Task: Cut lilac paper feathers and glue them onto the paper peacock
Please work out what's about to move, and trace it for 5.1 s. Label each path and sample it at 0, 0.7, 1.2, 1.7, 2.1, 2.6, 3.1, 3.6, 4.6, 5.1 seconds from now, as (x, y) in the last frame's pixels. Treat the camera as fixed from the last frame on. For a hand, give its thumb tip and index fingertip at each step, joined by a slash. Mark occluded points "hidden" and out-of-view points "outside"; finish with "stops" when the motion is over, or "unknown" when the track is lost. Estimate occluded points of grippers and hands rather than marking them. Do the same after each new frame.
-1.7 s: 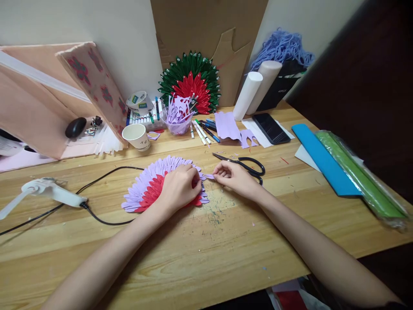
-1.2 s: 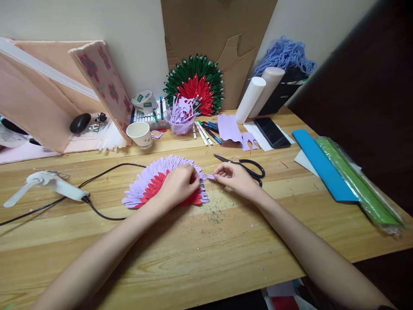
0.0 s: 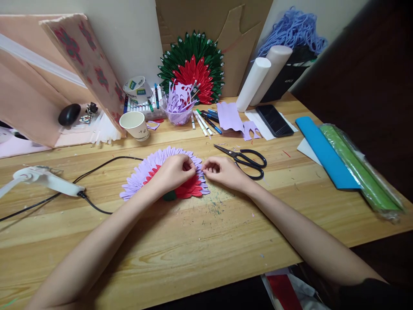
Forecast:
black scissors: (243, 159) (243, 159) (243, 159) (243, 159) (243, 159) (243, 159) (249, 157) (325, 118) (291, 122) (279, 130)
lilac crepe paper scrap: (250, 129) (250, 129) (250, 129) (250, 129) (250, 129) (250, 129) (250, 129) (255, 125) (231, 139) (235, 144)
left hand: (195, 168)/(194, 172) (195, 169)/(194, 172) (196, 168)/(194, 172) (197, 171)/(196, 175) (197, 169)/(197, 172) (196, 167)/(198, 170) (227, 114)/(217, 127) (253, 124)/(249, 117) (231, 158)/(225, 140) unknown
right hand: (207, 173)/(203, 173) (206, 172)/(203, 171) (205, 172)/(203, 172) (208, 168)/(208, 172) (218, 160)/(216, 165) (251, 157)/(251, 155) (251, 163)/(250, 158) (302, 112)/(292, 126) (249, 138)/(257, 142) (246, 140)/(252, 142)

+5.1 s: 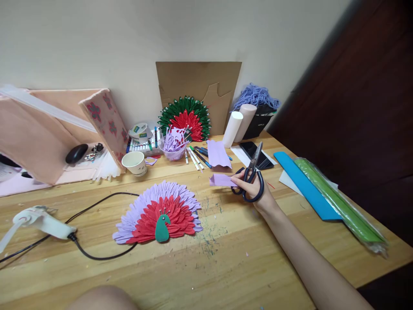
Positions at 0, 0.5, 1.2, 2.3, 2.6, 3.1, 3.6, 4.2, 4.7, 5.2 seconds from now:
black scissors: (251, 173) (254, 172) (243, 178) (220, 201) (221, 199) (221, 201) (222, 198) (222, 197) (222, 197) (225, 196)
lilac crepe paper scrap: (223, 180) (223, 179) (218, 183) (199, 161) (208, 167) (208, 168) (208, 170) (210, 175) (210, 175) (212, 177)
right hand: (230, 178)/(236, 178) (234, 177)/(239, 175) (231, 187)/(232, 182) (229, 193)/(207, 211) (225, 194)/(210, 209) (222, 196)/(212, 209) (217, 196)/(213, 204) (226, 193)/(213, 205) (226, 194)/(213, 206) (223, 191)/(214, 203)

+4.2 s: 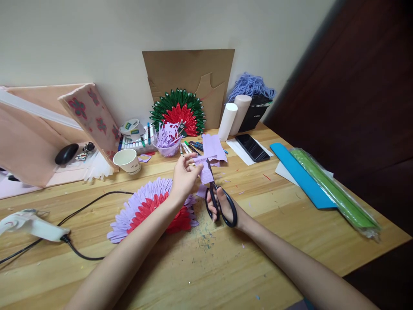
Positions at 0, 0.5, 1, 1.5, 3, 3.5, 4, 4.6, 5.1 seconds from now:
lilac crepe paper scrap: (204, 170) (204, 170) (206, 172) (208, 175) (198, 160) (202, 164) stops
left hand: (204, 164)/(197, 155) (204, 163)/(202, 153) (208, 167)/(205, 154) (210, 170)/(208, 158) (199, 163)/(196, 151) (203, 167)/(203, 156) (200, 163)/(196, 153) (201, 165)/(192, 154) (203, 166)/(191, 154)

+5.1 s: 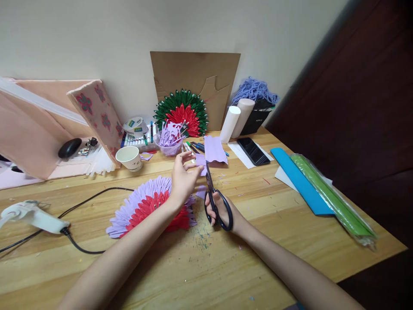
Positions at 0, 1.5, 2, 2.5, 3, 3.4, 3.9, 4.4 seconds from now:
right hand: (215, 192)/(206, 204) (212, 194)/(207, 201) (217, 193)/(208, 203) (217, 194)/(209, 207) (220, 193)/(210, 205) (221, 193)/(211, 205) (221, 192)/(212, 204) (229, 191)/(209, 207)

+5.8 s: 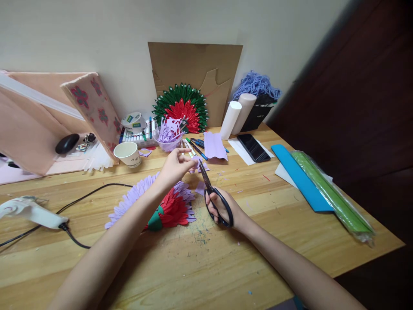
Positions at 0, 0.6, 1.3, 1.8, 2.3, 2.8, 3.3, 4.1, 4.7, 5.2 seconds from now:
black scissors: (212, 192) (212, 193) (226, 177) (226, 178) (219, 184) (211, 190) (212, 190) (211, 192) (220, 183) (233, 189)
lilac crepe paper scrap: (199, 164) (200, 167) (205, 168) (209, 178) (200, 163) (198, 162) (197, 162) (197, 163) (200, 164) (211, 173)
left hand: (198, 161)/(193, 151) (200, 166)/(197, 154) (206, 173)/(205, 162) (215, 180)/(215, 171) (207, 167)/(204, 169) (205, 165)/(201, 170) (204, 165)/(201, 170) (204, 167)/(201, 170) (204, 170)/(200, 171) (214, 172)/(212, 170)
right hand: (210, 193)/(206, 200) (212, 192)/(206, 201) (220, 175)/(216, 183) (215, 178)/(216, 181) unknown

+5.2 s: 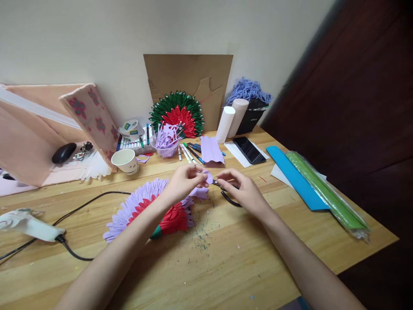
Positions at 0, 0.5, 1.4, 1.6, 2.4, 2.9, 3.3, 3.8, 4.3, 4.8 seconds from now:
lilac crepe paper scrap: (208, 177) (211, 179) (215, 178) stops
left hand: (211, 176)/(209, 175) (215, 175)/(211, 178) (216, 184)/(216, 179) (217, 182)/(218, 178) (216, 179)/(218, 176) (215, 179)/(217, 176) (214, 178)/(217, 179) (217, 180)/(219, 178) (218, 182)/(220, 180) (221, 185)/(216, 178)
right hand: (217, 183)/(217, 178) (215, 186)/(221, 177) (219, 184)/(217, 180) (220, 181)/(219, 179) (222, 181)/(222, 178) (222, 179)/(218, 177) (222, 180)/(220, 178) (222, 180)/(225, 178) (221, 180)/(221, 178) (225, 180)/(224, 178)

